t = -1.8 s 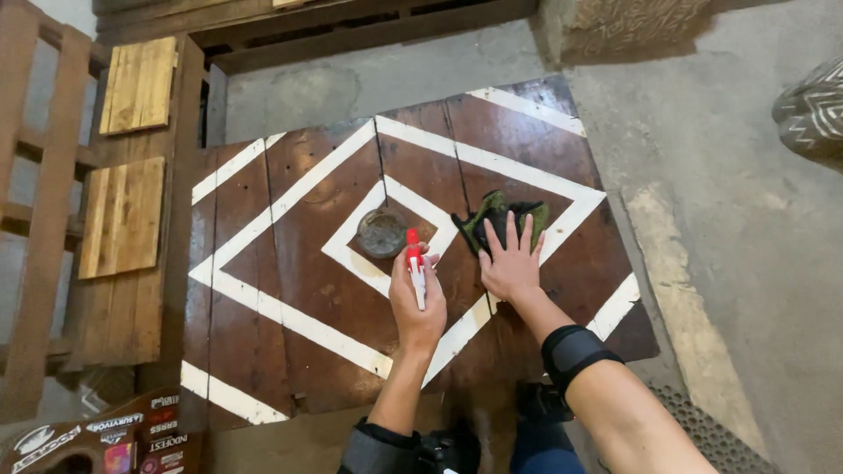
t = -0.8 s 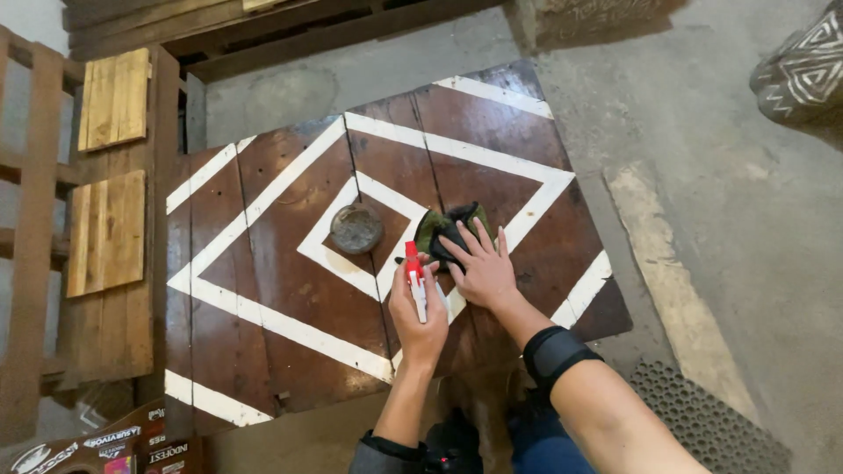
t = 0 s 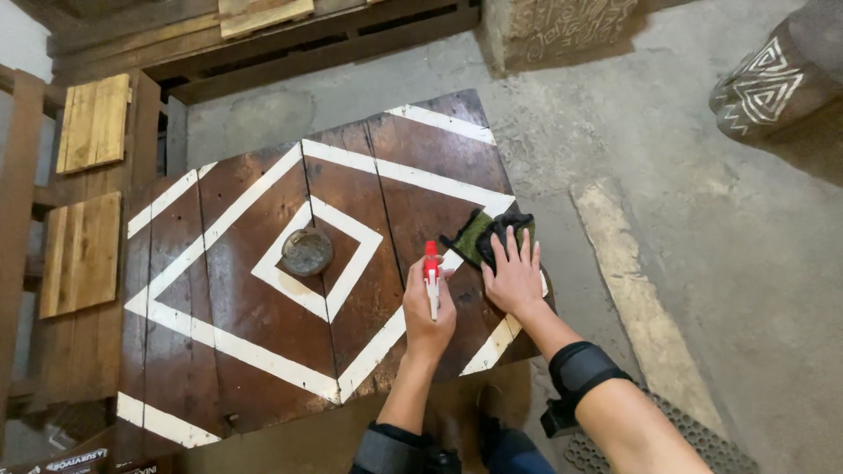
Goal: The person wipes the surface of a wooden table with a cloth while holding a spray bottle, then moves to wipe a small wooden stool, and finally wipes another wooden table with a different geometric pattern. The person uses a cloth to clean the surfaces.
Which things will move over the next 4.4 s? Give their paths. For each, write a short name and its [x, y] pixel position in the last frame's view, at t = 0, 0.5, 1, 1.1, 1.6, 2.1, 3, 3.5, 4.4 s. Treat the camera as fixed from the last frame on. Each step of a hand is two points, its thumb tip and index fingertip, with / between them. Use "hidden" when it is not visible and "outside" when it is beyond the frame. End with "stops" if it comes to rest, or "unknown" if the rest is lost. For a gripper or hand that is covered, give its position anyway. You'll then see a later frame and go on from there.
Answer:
white spray bottle with red nozzle: [432, 283] [395, 309] [339, 330] [342, 331] [341, 336] [417, 304] [346, 357] [282, 390] [343, 405]
green and black cloth: [493, 238] [484, 243] [406, 267] [394, 277] [404, 285] [483, 248] [477, 286] [381, 309] [416, 328]
left hand: [440, 275]/[437, 254] [407, 298]/[406, 280] [351, 318]/[349, 302] [351, 320]/[348, 303] [350, 321]/[347, 304] [426, 288]/[425, 273] [355, 340]/[352, 324] [291, 372]/[289, 353] [352, 388]/[348, 369]
right hand: [484, 266]/[496, 233] [465, 272]/[473, 237] [390, 305]/[389, 270] [381, 318]/[376, 284] [400, 320]/[394, 288] [476, 274]/[481, 242] [457, 315]/[464, 275] [365, 343]/[365, 304] [418, 359]/[408, 326]

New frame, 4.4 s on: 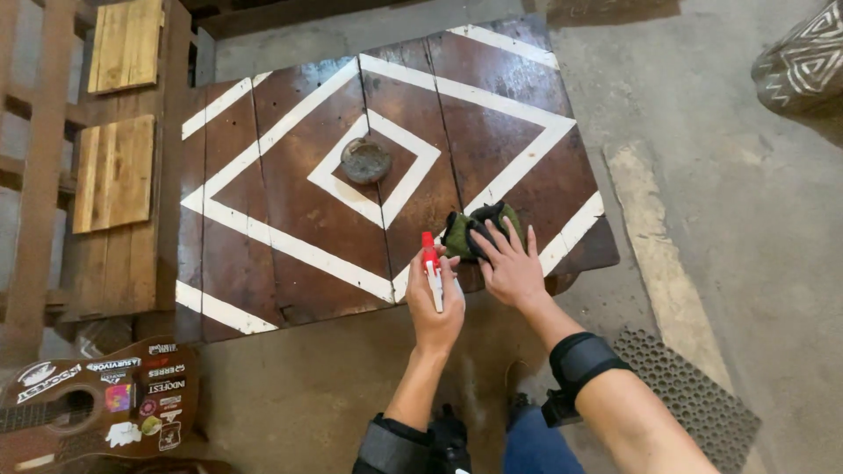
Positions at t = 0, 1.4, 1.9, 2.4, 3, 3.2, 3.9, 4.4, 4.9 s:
white spray bottle with red nozzle: [435, 276] [414, 317] [369, 320] [452, 269] [660, 193] [733, 172] [714, 18] outside outside
green and black cloth: [482, 233] [488, 262] [445, 271] [512, 227] [667, 166] [740, 138] outside outside outside
left hand: [444, 261]/[439, 246] [418, 297]/[410, 282] [374, 303]/[370, 286] [468, 243]/[467, 230] [683, 169]/[676, 150] [756, 161]/[766, 131] outside outside outside
right hand: [482, 262]/[474, 231] [469, 299]/[484, 263] [463, 300]/[441, 274] [520, 243]/[536, 214] [688, 175]/[676, 144] [727, 150]/[698, 118] outside outside outside

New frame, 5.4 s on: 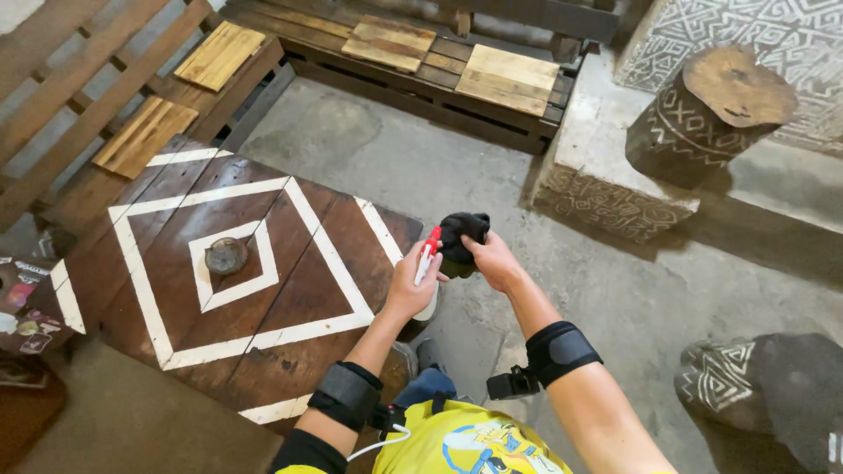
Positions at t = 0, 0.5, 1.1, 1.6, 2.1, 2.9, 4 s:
white spray bottle with red nozzle: [425, 269] [392, 220] [368, 223] [368, 235] [390, 254] [425, 280] [349, 226]
green and black cloth: [461, 242] [418, 196] [397, 175] [405, 169] [418, 172] [454, 187] [382, 199]
left hand: [439, 255]/[439, 244] [400, 207]/[397, 197] [360, 202]/[355, 206] [367, 204]/[358, 220] [404, 230]/[383, 235] [439, 251]/[417, 262] [345, 209]/[338, 211]
right hand: [463, 235]/[458, 229] [419, 186]/[408, 188] [395, 165]/[389, 167] [405, 159]/[400, 161] [419, 163]/[413, 161] [455, 179]/[448, 174] [379, 193]/[375, 194]

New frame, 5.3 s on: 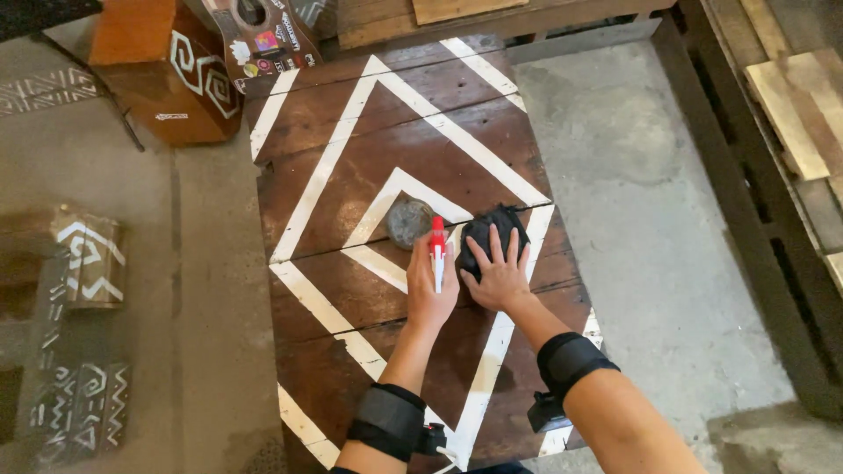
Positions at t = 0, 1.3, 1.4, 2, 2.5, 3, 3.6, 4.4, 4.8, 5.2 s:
white spray bottle with red nozzle: [439, 261] [450, 253] [451, 254] [408, 273] [412, 266] [456, 253] [459, 238] [420, 266] [423, 262] [419, 250]
green and black cloth: [493, 242] [535, 223] [545, 221] [502, 202] [463, 220] [469, 191] [524, 203] [462, 239] [497, 232] [545, 216]
left hand: [448, 245]/[441, 233] [464, 240]/[458, 227] [464, 241]/[458, 228] [416, 258]/[411, 244] [424, 254]/[415, 239] [465, 241]/[460, 228] [470, 225]/[466, 214] [432, 251]/[427, 241] [433, 249]/[425, 235] [430, 239]/[426, 229]
right hand: [462, 274]/[471, 236] [504, 246]/[518, 214] [512, 243]/[529, 212] [470, 230]/[479, 194] [443, 258]/[440, 221] [456, 233]/[446, 194] [498, 233]/[505, 200] [441, 278]/[447, 238] [479, 258]/[491, 226] [518, 235]/[550, 212]

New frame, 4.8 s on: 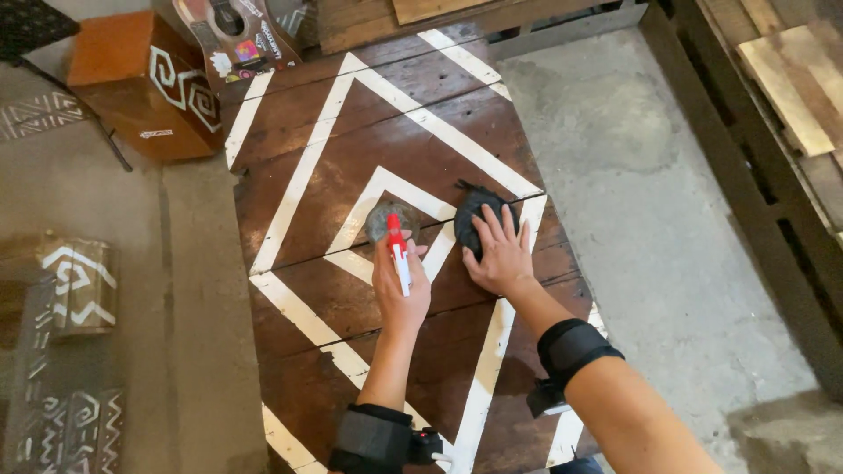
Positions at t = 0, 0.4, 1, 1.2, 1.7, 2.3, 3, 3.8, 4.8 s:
white spray bottle with red nozzle: [400, 259] [395, 246] [381, 247] [379, 250] [379, 251] [381, 246] [346, 303] [416, 304] [336, 383]
green and black cloth: [483, 222] [533, 202] [463, 225] [438, 241] [431, 242] [512, 215] [423, 260] [508, 248] [420, 275]
left hand: [410, 244]/[401, 229] [406, 233]/[401, 223] [390, 229]/[385, 222] [388, 233]/[384, 225] [389, 235]/[384, 227] [390, 231]/[386, 224] [349, 282]/[346, 270] [424, 286]/[419, 269] [344, 362]/[338, 343]
right hand: [466, 252]/[476, 217] [506, 225]/[538, 197] [440, 258]/[447, 216] [424, 285]/[417, 240] [428, 282]/[422, 240] [486, 243]/[507, 200] [406, 300]/[409, 255] [493, 279]/[502, 239] [404, 313]/[404, 270]

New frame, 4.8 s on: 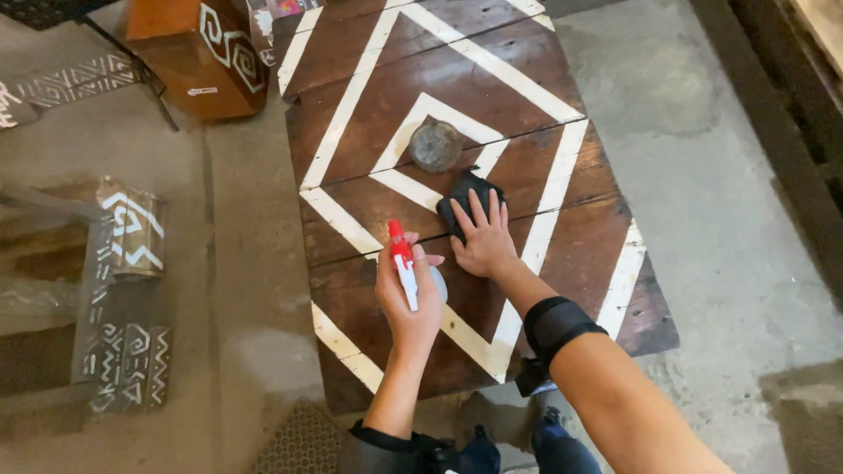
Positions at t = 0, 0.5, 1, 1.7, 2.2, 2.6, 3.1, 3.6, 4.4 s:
white spray bottle with red nozzle: [408, 271] [422, 285] [502, 282] [508, 303] [425, 350] [387, 373] [435, 383] [513, 378] [527, 390]
green and black cloth: [470, 204] [454, 248] [558, 216] [604, 249] [519, 255] [454, 282] [461, 318] [550, 292] [623, 302]
left hand: [417, 251]/[411, 235] [431, 265]/[425, 250] [514, 261]/[510, 250] [518, 283]/[511, 268] [433, 326]/[432, 312] [395, 353]/[394, 335] [445, 363]/[443, 347] [522, 356]/[515, 336] [536, 367]/[533, 349]
right hand: [453, 240]/[454, 200] [448, 288]/[440, 253] [544, 247]/[550, 213] [581, 282]/[598, 247] [494, 290]/[501, 248] [443, 321]/[433, 282] [457, 360]/[448, 321] [540, 330]/[540, 289] [595, 332]/[610, 291]

